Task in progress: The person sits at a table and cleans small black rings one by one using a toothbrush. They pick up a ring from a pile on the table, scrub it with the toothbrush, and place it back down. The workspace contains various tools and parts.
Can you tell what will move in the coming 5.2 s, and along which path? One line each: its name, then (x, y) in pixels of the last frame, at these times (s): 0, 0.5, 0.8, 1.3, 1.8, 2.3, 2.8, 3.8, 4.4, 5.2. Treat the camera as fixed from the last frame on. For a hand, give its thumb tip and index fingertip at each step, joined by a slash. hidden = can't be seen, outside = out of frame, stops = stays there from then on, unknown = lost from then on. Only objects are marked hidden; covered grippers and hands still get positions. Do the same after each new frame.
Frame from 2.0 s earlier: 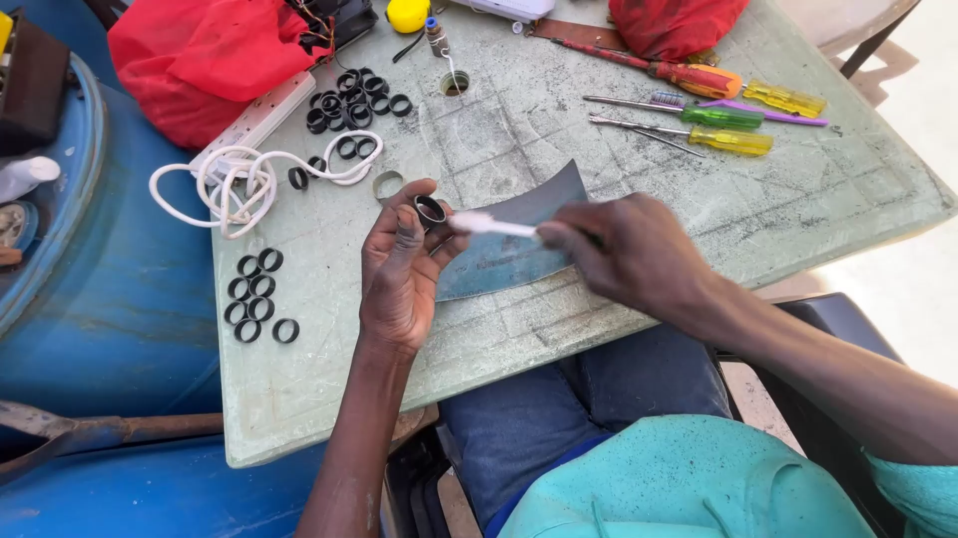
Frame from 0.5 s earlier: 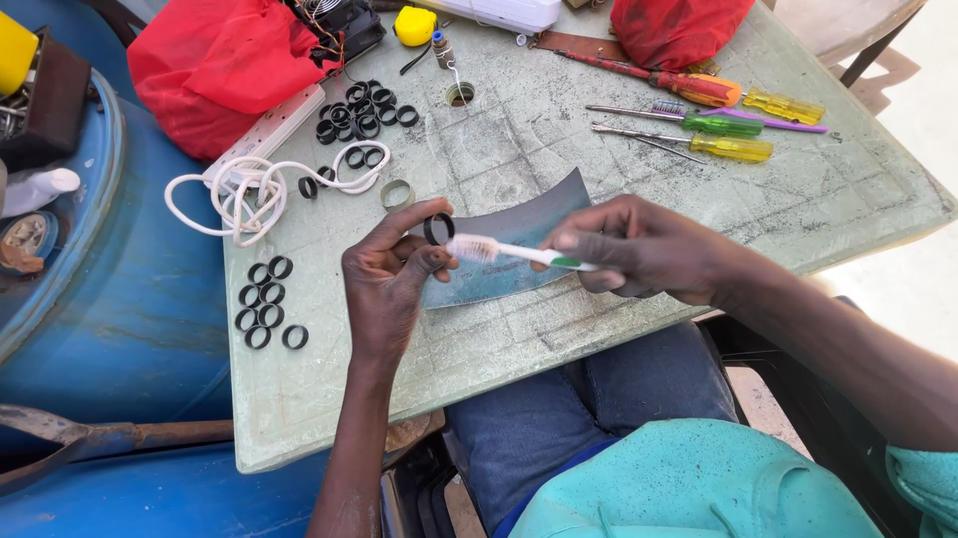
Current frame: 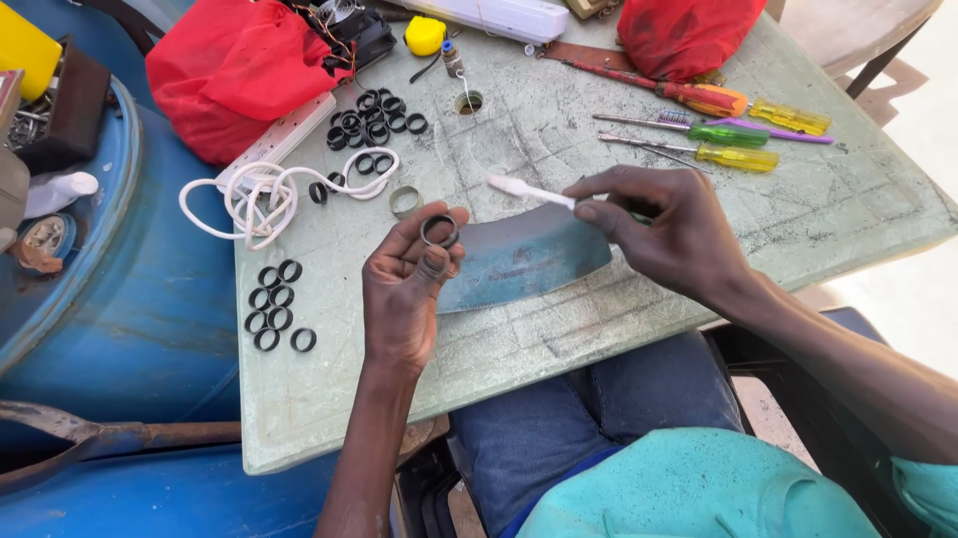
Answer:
white and green toothbrush: (554, 197) (534, 246) (552, 245) (540, 210) (516, 247) (563, 203) (597, 201) (583, 202) (561, 222) (542, 235)
small black ring: (439, 232) (465, 248) (451, 229) (448, 233) (444, 235) (245, 384) (254, 375) (270, 359) stops
small black ring: hidden hidden hidden hidden hidden hidden hidden (474, 195) (493, 232) (474, 254)
left hand: (443, 246)/(442, 208) (482, 255)/(473, 216) (470, 244)/(451, 209) (432, 243)/(460, 216) (428, 253)/(454, 217) (264, 387)/(220, 375) (302, 305)/(281, 274) (477, 207)/(473, 173) (496, 247)/(493, 208) (495, 256)/(472, 194)
right hand: (576, 205)/(561, 188) (561, 247)/(550, 237) (592, 238)/(562, 276) (568, 216)/(549, 198) (553, 243)/(538, 241) (584, 213)/(578, 204) (622, 211)/(611, 201) (612, 196)/(588, 185) (585, 222)/(560, 211) (568, 236)/(552, 235)

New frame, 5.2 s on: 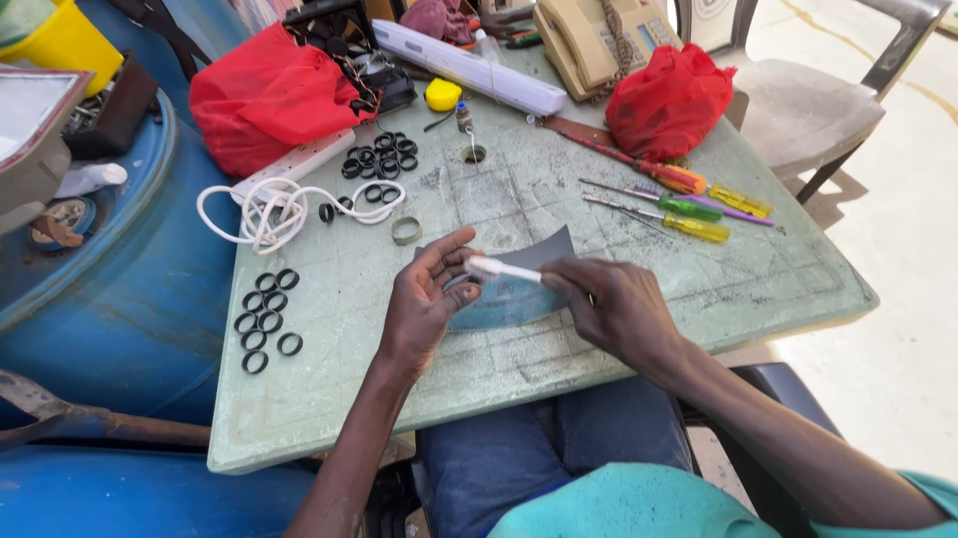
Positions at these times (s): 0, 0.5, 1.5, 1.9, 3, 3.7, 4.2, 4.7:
white and green toothbrush: (527, 273) (526, 271) (514, 281) (532, 257) (538, 287) (526, 276) (556, 238) (522, 272)
small black ring: (465, 284) (477, 279) (458, 260) (455, 255) (483, 275) (466, 264) (464, 260) (456, 262)
left hand: (484, 287)/(470, 232) (485, 286)/(478, 231) (459, 273)/(451, 253) (448, 269)/(457, 241) (482, 280)/(491, 257) (461, 273)/(457, 247) (449, 265)/(461, 245) (441, 261)/(456, 242)
right hand: (549, 276)/(535, 274) (552, 271)/(538, 279) (545, 280)/(530, 270) (555, 266)/(543, 256) (554, 308)/(561, 307) (551, 282)/(547, 285) (576, 245)/(572, 247) (546, 274)/(549, 279)

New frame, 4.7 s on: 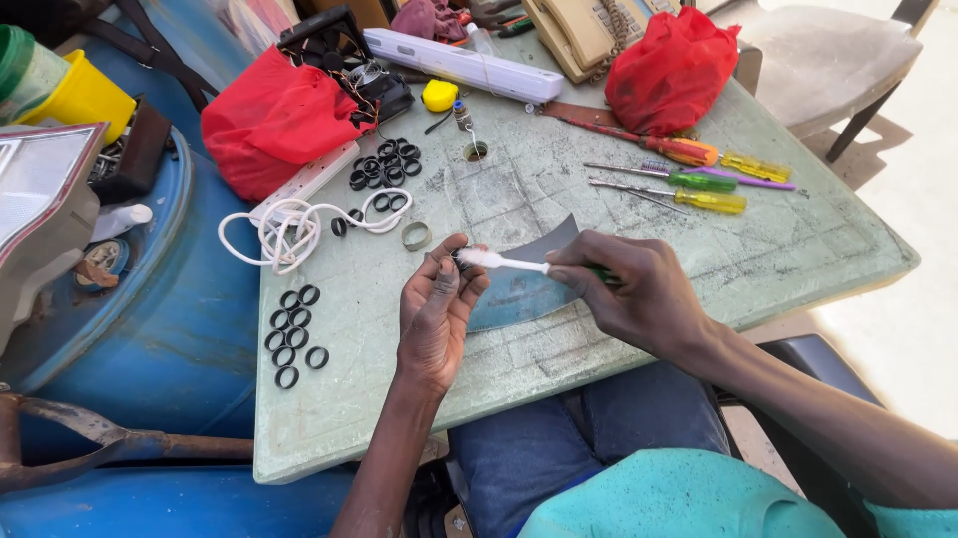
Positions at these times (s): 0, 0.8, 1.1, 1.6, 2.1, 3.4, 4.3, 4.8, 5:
white and green toothbrush: (525, 265) (538, 274) (533, 264) (574, 230) (546, 254) (584, 254) (609, 227) (595, 241) (587, 236)
small black ring: (463, 260) (479, 269) (472, 262) (448, 256) (463, 284) (414, 298) (298, 381) stops
small black ring: hidden hidden hidden hidden hidden hidden hidden (377, 161) (407, 207)
left hand: (447, 261)/(462, 240) (483, 275)/(471, 247) (473, 273)/(461, 247) (436, 266)/(445, 241) (458, 268)/(454, 275) (429, 301)/(424, 275) (369, 205)/(362, 186) (383, 173)/(369, 154) (412, 213)/(397, 201)
right hand: (549, 265)/(553, 269) (555, 270)/(553, 273) (559, 254)/(549, 253) (590, 229)/(581, 228) (563, 248)/(555, 243) (608, 256)/(587, 290) (633, 236)/(602, 260) (626, 239)/(593, 269) (619, 240)/(595, 240)

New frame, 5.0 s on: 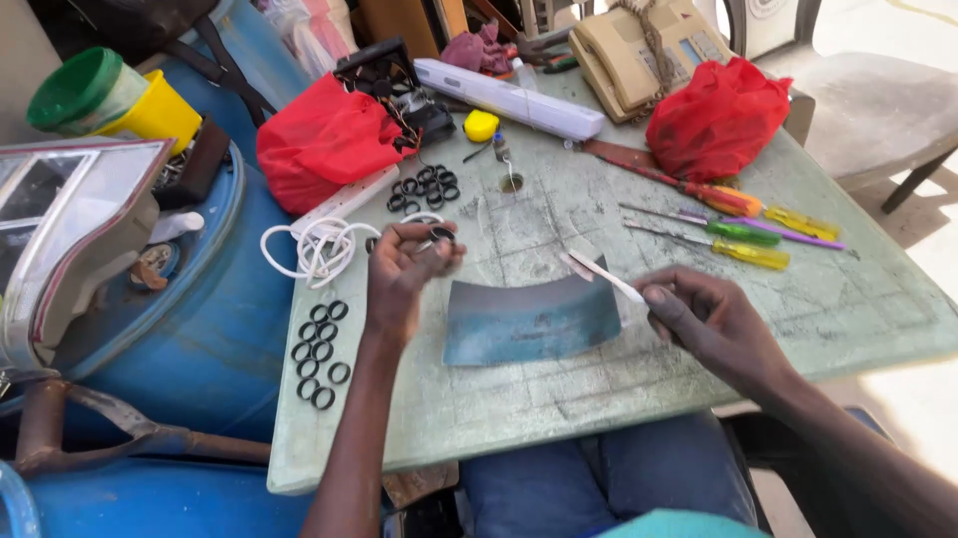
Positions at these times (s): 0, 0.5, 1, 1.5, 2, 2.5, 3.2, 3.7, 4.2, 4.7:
white and green toothbrush: (617, 282) (544, 310) (532, 336) (538, 325) (518, 324) (525, 327) (519, 316) (527, 328) (535, 308) (557, 337)
small black ring: (442, 236) (494, 316) (478, 313) (483, 319) (475, 318) (448, 312) (473, 325) (466, 319) (479, 327) (470, 324)
left hand: (446, 243)/(433, 229) (483, 318)/(492, 291) (480, 324)/(479, 296) (479, 326)/(476, 297) (472, 322)/(460, 303) (440, 307)/(446, 298) (470, 316)/(480, 318) (467, 322)/(482, 306) (479, 331)/(510, 334) (472, 336)/(503, 330)
right hand: (650, 290)/(625, 287) (565, 304)/(563, 303) (551, 330)/(557, 355) (557, 320)/(560, 348) (546, 316)/(553, 346) (557, 315)/(566, 355) (549, 308)/(551, 333) (556, 311)/(568, 344) (567, 297)/(580, 325) (581, 321)/(585, 337)

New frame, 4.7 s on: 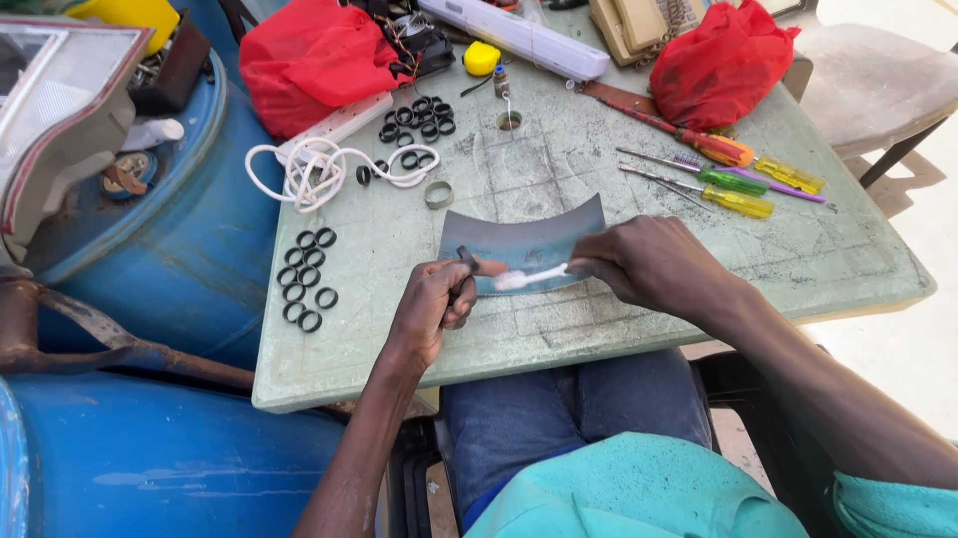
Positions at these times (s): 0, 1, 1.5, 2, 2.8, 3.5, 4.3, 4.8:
white and green toothbrush: (554, 272) (549, 221) (523, 263) (541, 243) (527, 256) (512, 270) (581, 246) (588, 244)
small black ring: (467, 259) (546, 286) (472, 260) (449, 241) (457, 258) (435, 247) (265, 341) (294, 325)
left hand: (468, 270)/(499, 267) (527, 288)/(536, 252) (456, 254)/(463, 250) (435, 241)/(444, 240) (463, 268)/(461, 230) (428, 263)/(439, 225) (271, 355)/(262, 322) (272, 329)/(233, 293)
right hand: (579, 257)/(581, 274) (553, 273)/(558, 297) (549, 260)/(552, 307) (570, 240)/(579, 265) (553, 253)/(541, 263) (542, 264)/(525, 272) (603, 255)/(600, 279) (614, 257)/(608, 276)

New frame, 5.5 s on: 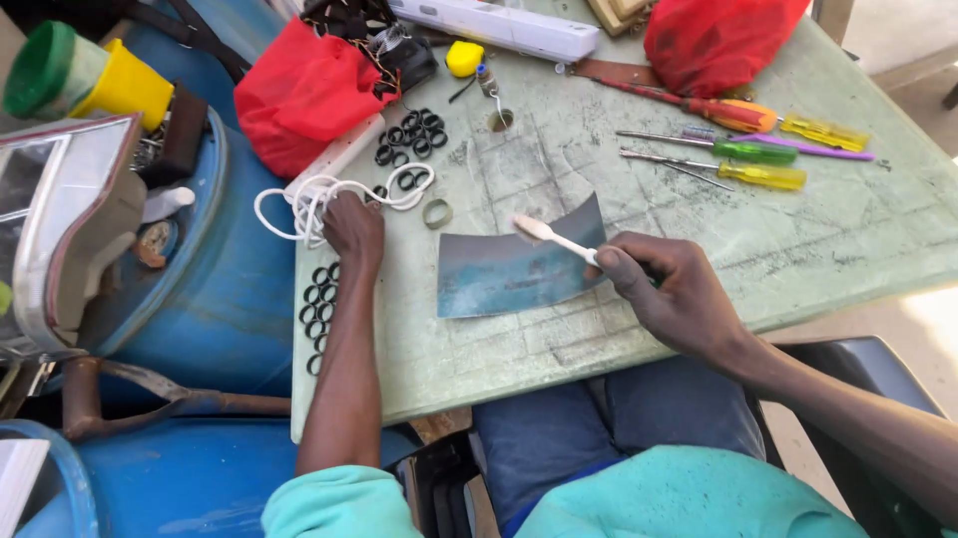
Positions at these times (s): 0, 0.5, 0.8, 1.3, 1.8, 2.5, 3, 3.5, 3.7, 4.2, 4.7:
white and green toothbrush: (573, 247) (566, 252) (538, 300) (537, 303) (555, 256) (535, 311) (540, 300) (518, 267) (495, 308) (480, 323) (520, 276)
small black ring: (376, 259) (402, 291) (469, 302) (478, 298) (476, 300) (480, 318) (460, 310) (444, 315) (451, 317) (443, 310) (430, 306)
left hand: (375, 208)/(359, 212) (394, 288)/(387, 274) (471, 308)/(474, 274) (481, 306)/(474, 278) (472, 311)/(472, 280) (475, 323)/(486, 296) (458, 322)/(461, 286) (441, 330)/(451, 291) (444, 329)/(463, 288) (432, 320)/(453, 281) (423, 318)/(440, 282)
right hand: (605, 245)/(586, 276) (589, 255)/(581, 237) (571, 298)/(561, 295) (568, 300)/(564, 306) (591, 272)/(574, 270) (568, 320)/(557, 304) (584, 320)/(551, 338) (555, 290)/(537, 258) (529, 322)/(509, 300) (526, 334)/(500, 320) (572, 286)/(537, 270)

